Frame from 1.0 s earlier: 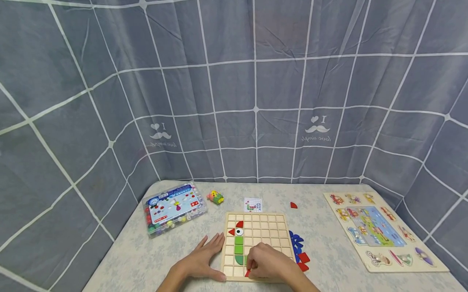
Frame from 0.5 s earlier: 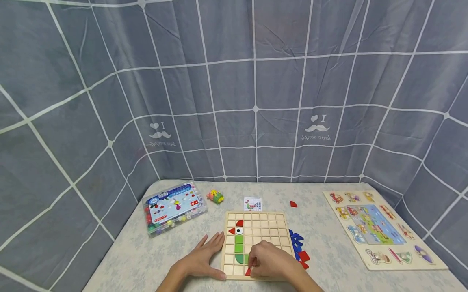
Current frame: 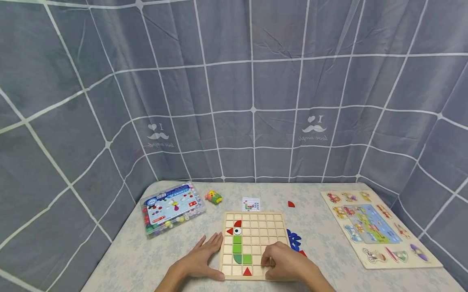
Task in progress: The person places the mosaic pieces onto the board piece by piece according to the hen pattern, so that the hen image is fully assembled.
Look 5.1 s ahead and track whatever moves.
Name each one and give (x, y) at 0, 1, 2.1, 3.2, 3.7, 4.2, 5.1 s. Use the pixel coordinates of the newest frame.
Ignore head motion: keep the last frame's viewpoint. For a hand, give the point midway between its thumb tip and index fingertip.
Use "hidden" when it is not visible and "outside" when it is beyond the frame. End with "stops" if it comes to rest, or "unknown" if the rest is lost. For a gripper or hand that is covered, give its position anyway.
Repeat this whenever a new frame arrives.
green quarter-circle mosaic piece: hidden hidden hidden (325, 286) (325, 286) (316, 281) (286, 264)
right hand: (264, 274) (291, 277) outside (319, 288) (318, 288) (313, 285) (282, 269)

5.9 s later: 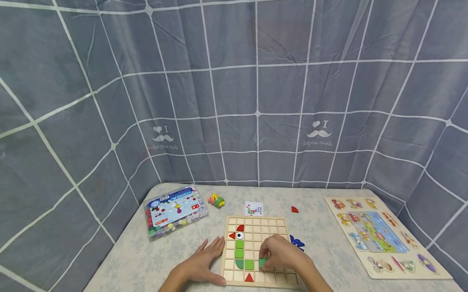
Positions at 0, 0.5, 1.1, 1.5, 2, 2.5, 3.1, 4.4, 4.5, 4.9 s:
right hand: (260, 268) (256, 268) (255, 270) (255, 269) (255, 269) (255, 270) (255, 269) (280, 225) (284, 222) (290, 212)

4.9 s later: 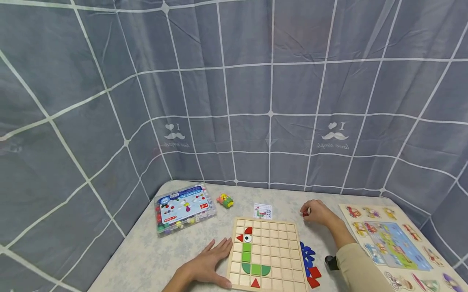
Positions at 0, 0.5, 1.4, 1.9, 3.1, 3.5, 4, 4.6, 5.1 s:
red quarter-circle mosaic piece: (308, 212) (305, 215) (307, 220) (308, 219) (304, 224) (295, 228) (276, 237) (263, 249) (255, 257)
right hand: (301, 217) (303, 217) (306, 220) (306, 222) (301, 228) (293, 231) (274, 240) (260, 254) (252, 261)

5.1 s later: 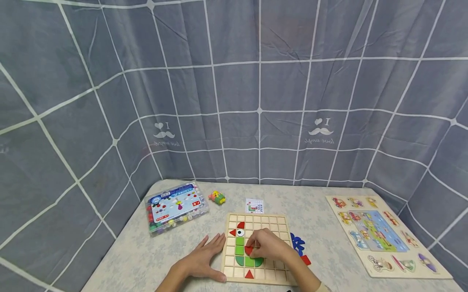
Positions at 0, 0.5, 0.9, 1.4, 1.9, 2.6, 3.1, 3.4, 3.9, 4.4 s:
right hand: (246, 254) (247, 253) (247, 253) (247, 253) (264, 248) (298, 259) (305, 264) (308, 264) (309, 263) (306, 258)

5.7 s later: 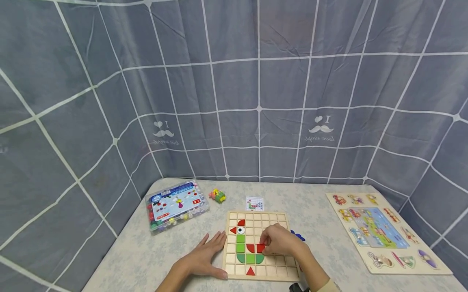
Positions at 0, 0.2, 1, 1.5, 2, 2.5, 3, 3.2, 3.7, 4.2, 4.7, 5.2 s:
right hand: (260, 253) (258, 252) (258, 252) (258, 251) (258, 250) (259, 250) (276, 257) (284, 258) (298, 269) (304, 265) (310, 269) (309, 269)

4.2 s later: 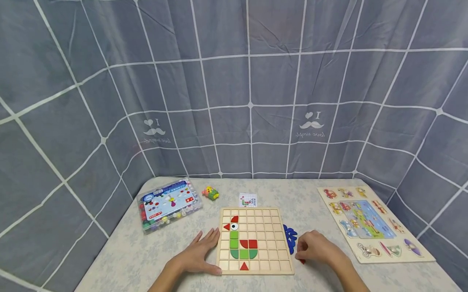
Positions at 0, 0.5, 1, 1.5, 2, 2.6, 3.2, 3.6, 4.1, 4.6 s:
red quarter-circle mosaic piece: (302, 260) (302, 258) (302, 257) (301, 258) (293, 252) (266, 244) (261, 243) stops
right hand: (296, 259) (302, 263) (301, 262) (300, 262) (291, 256) (264, 248) (258, 247) (259, 246) (259, 246) (279, 241)

